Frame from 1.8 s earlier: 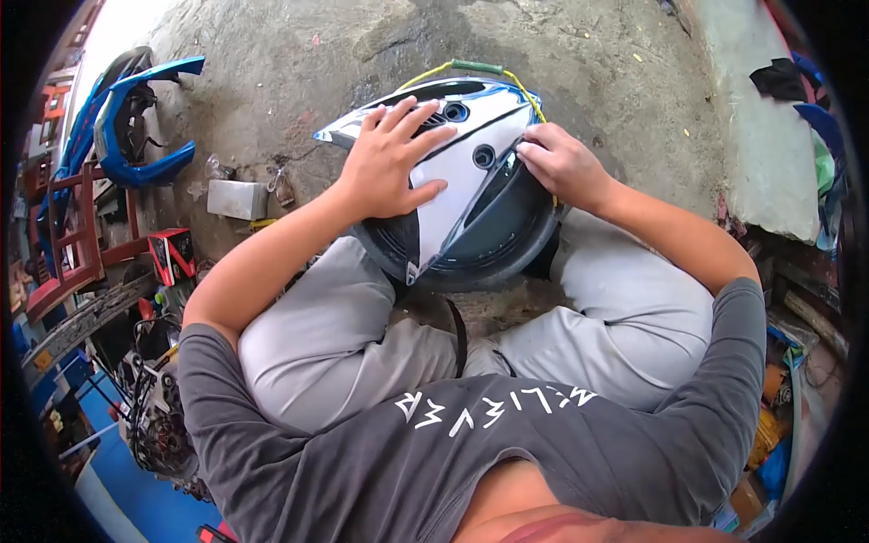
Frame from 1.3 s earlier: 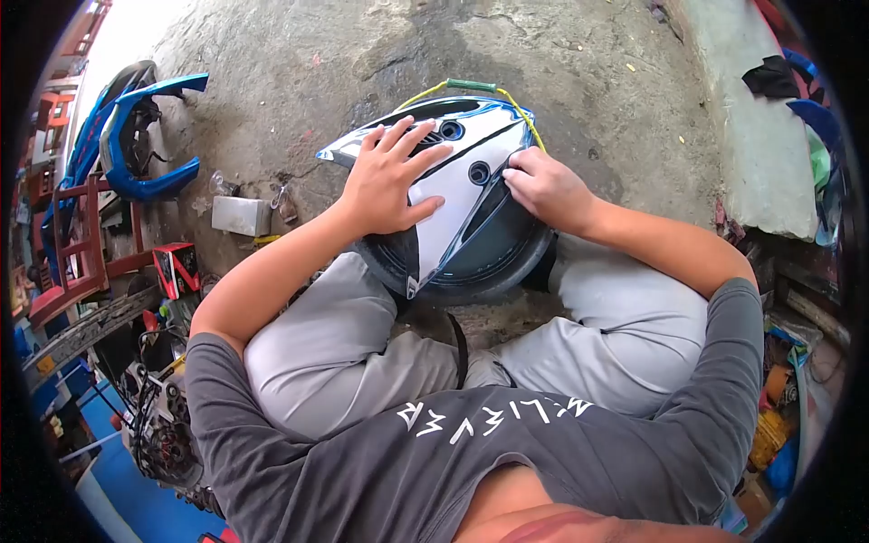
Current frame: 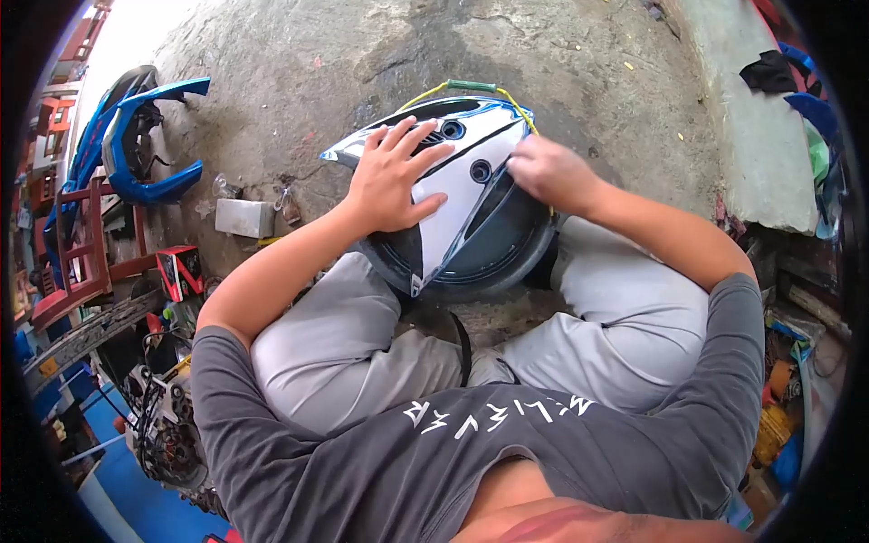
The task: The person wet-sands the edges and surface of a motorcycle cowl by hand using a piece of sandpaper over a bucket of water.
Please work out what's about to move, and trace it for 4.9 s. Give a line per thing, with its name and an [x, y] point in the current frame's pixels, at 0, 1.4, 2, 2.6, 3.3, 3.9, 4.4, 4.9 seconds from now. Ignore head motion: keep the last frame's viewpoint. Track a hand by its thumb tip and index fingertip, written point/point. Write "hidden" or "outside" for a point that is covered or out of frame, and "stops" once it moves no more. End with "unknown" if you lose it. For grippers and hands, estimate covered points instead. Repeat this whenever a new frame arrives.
small dark piece of sandpaper: hidden hidden hidden hidden [501, 172] [518, 157] [521, 151] [508, 168]
right hand: [521, 176]/[525, 176] [521, 169]/[522, 162] [507, 190]/[505, 183] [515, 175]/[513, 171] [507, 178]/[498, 159] [514, 169]/[500, 123] [515, 158]/[507, 105] [506, 178]/[503, 139]

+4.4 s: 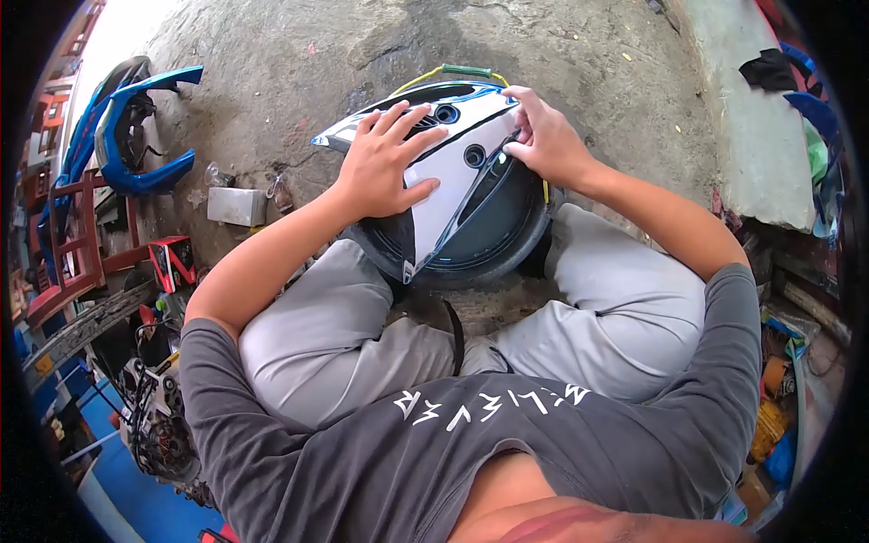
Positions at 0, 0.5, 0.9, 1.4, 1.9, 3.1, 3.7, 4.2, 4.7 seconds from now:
small dark piece of sandpaper: [516, 136] [503, 153] [517, 140] [518, 143] [518, 127] [643, 123] [566, 64] [537, 125] [514, 144]
left hand: [429, 182]/[443, 132] [429, 181]/[444, 131] [429, 181]/[444, 130] [430, 181]/[445, 131] [432, 180]/[445, 132] [439, 177]/[457, 119] [473, 182]/[451, 121] [470, 191]/[446, 125] [459, 215]/[429, 128]
right hand: [510, 143]/[503, 90] [500, 164]/[498, 124] [510, 148]/[508, 120] [517, 151]/[508, 135] [503, 130]/[501, 118] [650, 133]/[637, 106] [564, 82]/[557, 71] [544, 132]/[536, 122] [518, 149]/[513, 146]

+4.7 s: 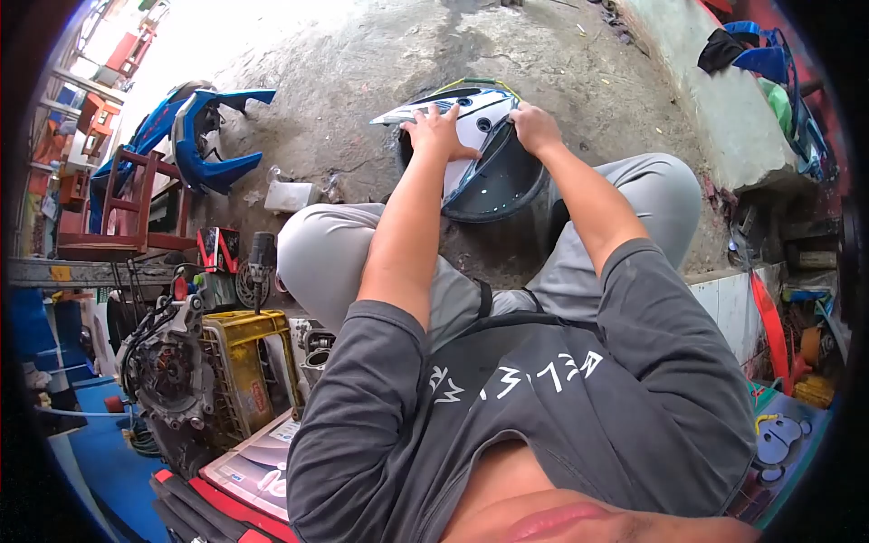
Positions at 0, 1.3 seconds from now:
small dark piece of sandpaper: [512, 118] [493, 134]
right hand: [514, 120]/[512, 122] [503, 137]/[499, 138]

